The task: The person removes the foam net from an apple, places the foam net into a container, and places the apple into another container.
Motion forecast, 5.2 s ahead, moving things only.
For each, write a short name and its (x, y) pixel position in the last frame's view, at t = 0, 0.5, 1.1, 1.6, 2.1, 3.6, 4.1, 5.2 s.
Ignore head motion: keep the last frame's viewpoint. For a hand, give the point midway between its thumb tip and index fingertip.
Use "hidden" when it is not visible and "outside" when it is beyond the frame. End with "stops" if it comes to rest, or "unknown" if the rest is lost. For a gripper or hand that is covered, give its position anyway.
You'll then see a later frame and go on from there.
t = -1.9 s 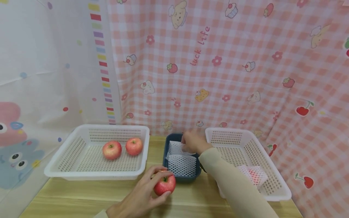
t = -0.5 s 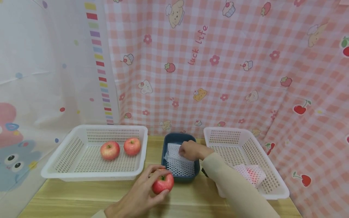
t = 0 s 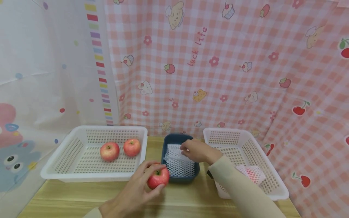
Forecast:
red apple: (159, 177) (149, 166) (133, 149) (131, 148) (130, 159) (125, 166) stops
left hand: (164, 172) (155, 161) (140, 145) (138, 145) (137, 155) (142, 152) (155, 158) (199, 188)
right hand: (180, 150) (181, 153) (194, 155) (205, 155) (211, 155) (217, 163) (217, 170) (219, 178)

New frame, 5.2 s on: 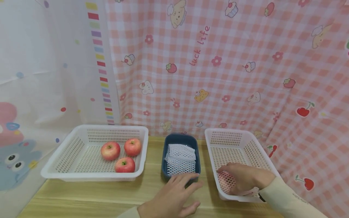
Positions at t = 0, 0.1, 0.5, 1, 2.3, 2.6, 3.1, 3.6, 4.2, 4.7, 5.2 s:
red apple: (228, 181) (228, 181) (228, 181) (228, 181) (217, 174) (200, 189) (183, 201) (184, 201) (184, 200) (180, 200) (172, 195)
white foam net: (229, 182) (229, 183) (228, 182) (228, 182) (219, 174) (202, 189) (184, 201) (185, 201) (186, 201) (187, 201) (190, 198)
left hand: (200, 189) (203, 192) (213, 194) (215, 197) (200, 192) (183, 188) (172, 188) (173, 192) (176, 191) (182, 195) (176, 189)
right hand: (221, 180) (220, 180) (221, 181) (220, 181) (211, 171) (195, 184) (180, 195) (179, 192) (182, 193) (184, 194) (190, 190)

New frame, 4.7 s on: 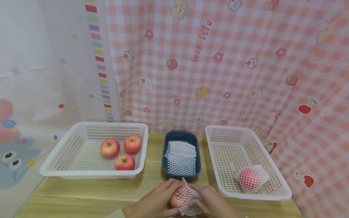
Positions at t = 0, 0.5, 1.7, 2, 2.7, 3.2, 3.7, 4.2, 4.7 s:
red apple: (181, 197) (172, 192) (171, 192) (170, 192) (170, 193) (168, 189) (161, 178) (140, 158) (115, 139)
white foam net: (188, 198) (191, 195) (180, 131) (179, 133) (177, 144) (177, 145) (178, 142) (183, 141) (183, 141)
left hand: (183, 192) (177, 186) (176, 186) (176, 186) (176, 186) (172, 184) (166, 174) (146, 154) (121, 136)
right hand: (185, 191) (191, 187) (184, 128) (183, 131) (174, 143) (175, 143) (178, 139) (190, 142) (209, 144)

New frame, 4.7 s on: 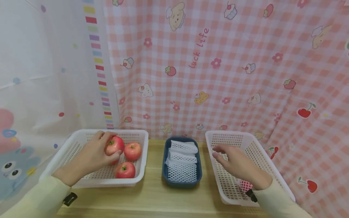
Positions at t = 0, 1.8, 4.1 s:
red apple: (115, 147) (91, 154) (90, 157)
left hand: (121, 143) (100, 150) (197, 186)
right hand: (209, 150) (245, 177) (242, 184)

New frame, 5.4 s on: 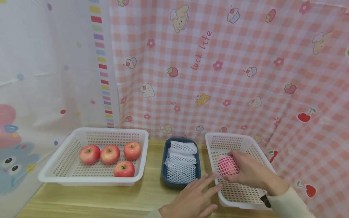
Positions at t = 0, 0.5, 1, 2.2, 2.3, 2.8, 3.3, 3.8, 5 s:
red apple: (228, 167) (206, 178) (181, 204) (182, 199) (181, 198) (176, 195) (169, 190) (161, 179) (147, 171)
white foam net: (228, 167) (205, 178) (180, 204) (182, 199) (184, 198) (184, 192) (182, 187) (189, 170) (179, 169)
left hand: (216, 191) (192, 186) (170, 187) (174, 195) (177, 195) (180, 193) (175, 186) (167, 175) (153, 167)
right hand: (220, 165) (202, 175) (177, 200) (178, 195) (178, 193) (176, 188) (187, 187) (195, 165) (175, 180)

